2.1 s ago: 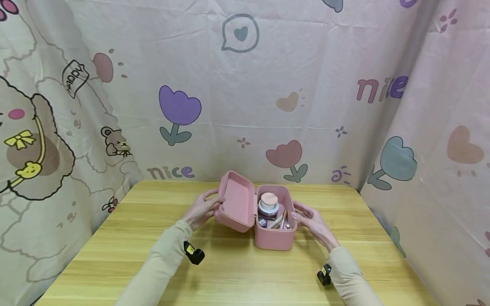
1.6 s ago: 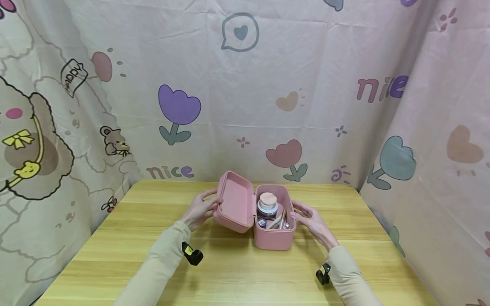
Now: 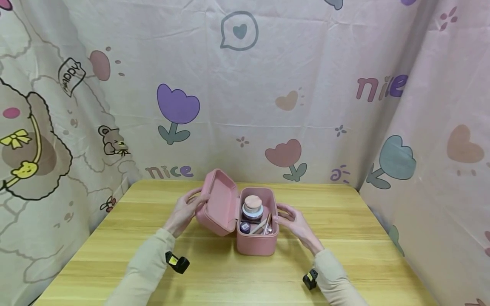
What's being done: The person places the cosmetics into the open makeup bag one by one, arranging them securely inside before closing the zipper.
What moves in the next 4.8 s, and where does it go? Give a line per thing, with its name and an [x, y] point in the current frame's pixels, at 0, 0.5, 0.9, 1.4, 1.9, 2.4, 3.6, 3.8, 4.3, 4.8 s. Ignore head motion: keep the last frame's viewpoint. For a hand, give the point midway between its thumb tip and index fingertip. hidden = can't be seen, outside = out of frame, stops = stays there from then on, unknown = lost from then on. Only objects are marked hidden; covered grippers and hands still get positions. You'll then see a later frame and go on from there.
left hand: [199, 192] [205, 190] [217, 190] [229, 190] [223, 198] [228, 210] [233, 213] [234, 213] unknown
right hand: [272, 213] [274, 211] [275, 208] [266, 201] [264, 196] [269, 198] [271, 209] [271, 210] [272, 210] [265, 212]

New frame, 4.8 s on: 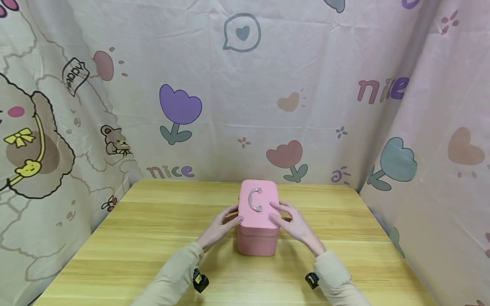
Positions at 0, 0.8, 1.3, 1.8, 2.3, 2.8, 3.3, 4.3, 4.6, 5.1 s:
left hand: [235, 213] [231, 224] [231, 224] [228, 226] [229, 225] [228, 226] [231, 237] [251, 247] stops
right hand: [266, 212] [263, 220] stops

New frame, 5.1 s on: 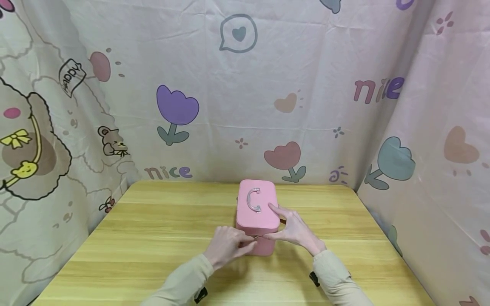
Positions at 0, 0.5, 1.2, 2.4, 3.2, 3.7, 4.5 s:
left hand: [251, 246] [239, 212] stops
right hand: [263, 222] [262, 222] [262, 221] [256, 249] [255, 249] [257, 250] [267, 249]

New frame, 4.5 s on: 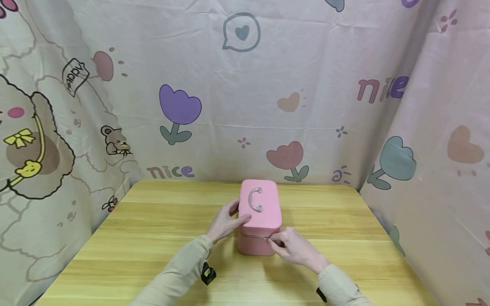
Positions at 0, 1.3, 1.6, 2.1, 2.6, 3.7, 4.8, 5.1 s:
left hand: [242, 208] [235, 204] [229, 203] [232, 204] [232, 204] [233, 203] [230, 208] [228, 206]
right hand: [270, 249] [267, 243] [257, 244] [251, 243] [253, 248] [263, 231] [261, 233] [259, 235]

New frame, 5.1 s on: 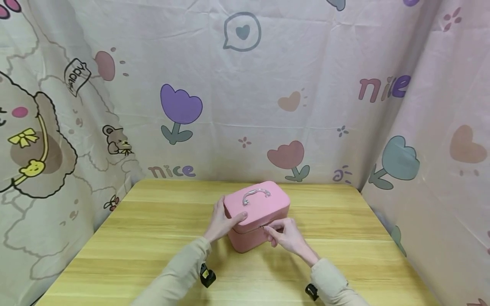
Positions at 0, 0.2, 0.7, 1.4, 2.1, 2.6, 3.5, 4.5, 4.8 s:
left hand: [229, 206] [228, 205] [228, 204] [226, 199] [231, 201] [231, 201] [231, 198] [231, 193] [223, 192]
right hand: [259, 234] [258, 235] [260, 234] [278, 230] [272, 239] [270, 239] [280, 240] [281, 235] [274, 238]

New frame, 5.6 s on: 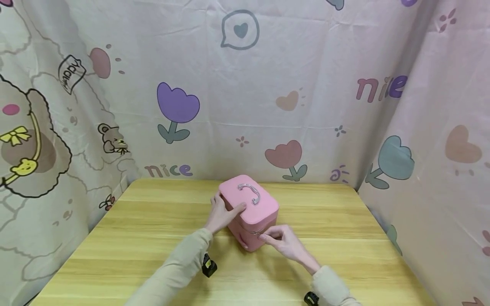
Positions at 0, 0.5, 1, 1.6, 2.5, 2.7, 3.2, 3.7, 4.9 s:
left hand: [227, 197] [231, 198] [231, 197] [231, 197] [233, 195] [233, 195] [232, 203] [233, 207] [236, 204]
right hand: [255, 241] [251, 241] [249, 242] [251, 243] [267, 239] [269, 239] [269, 239] [268, 242] [266, 243]

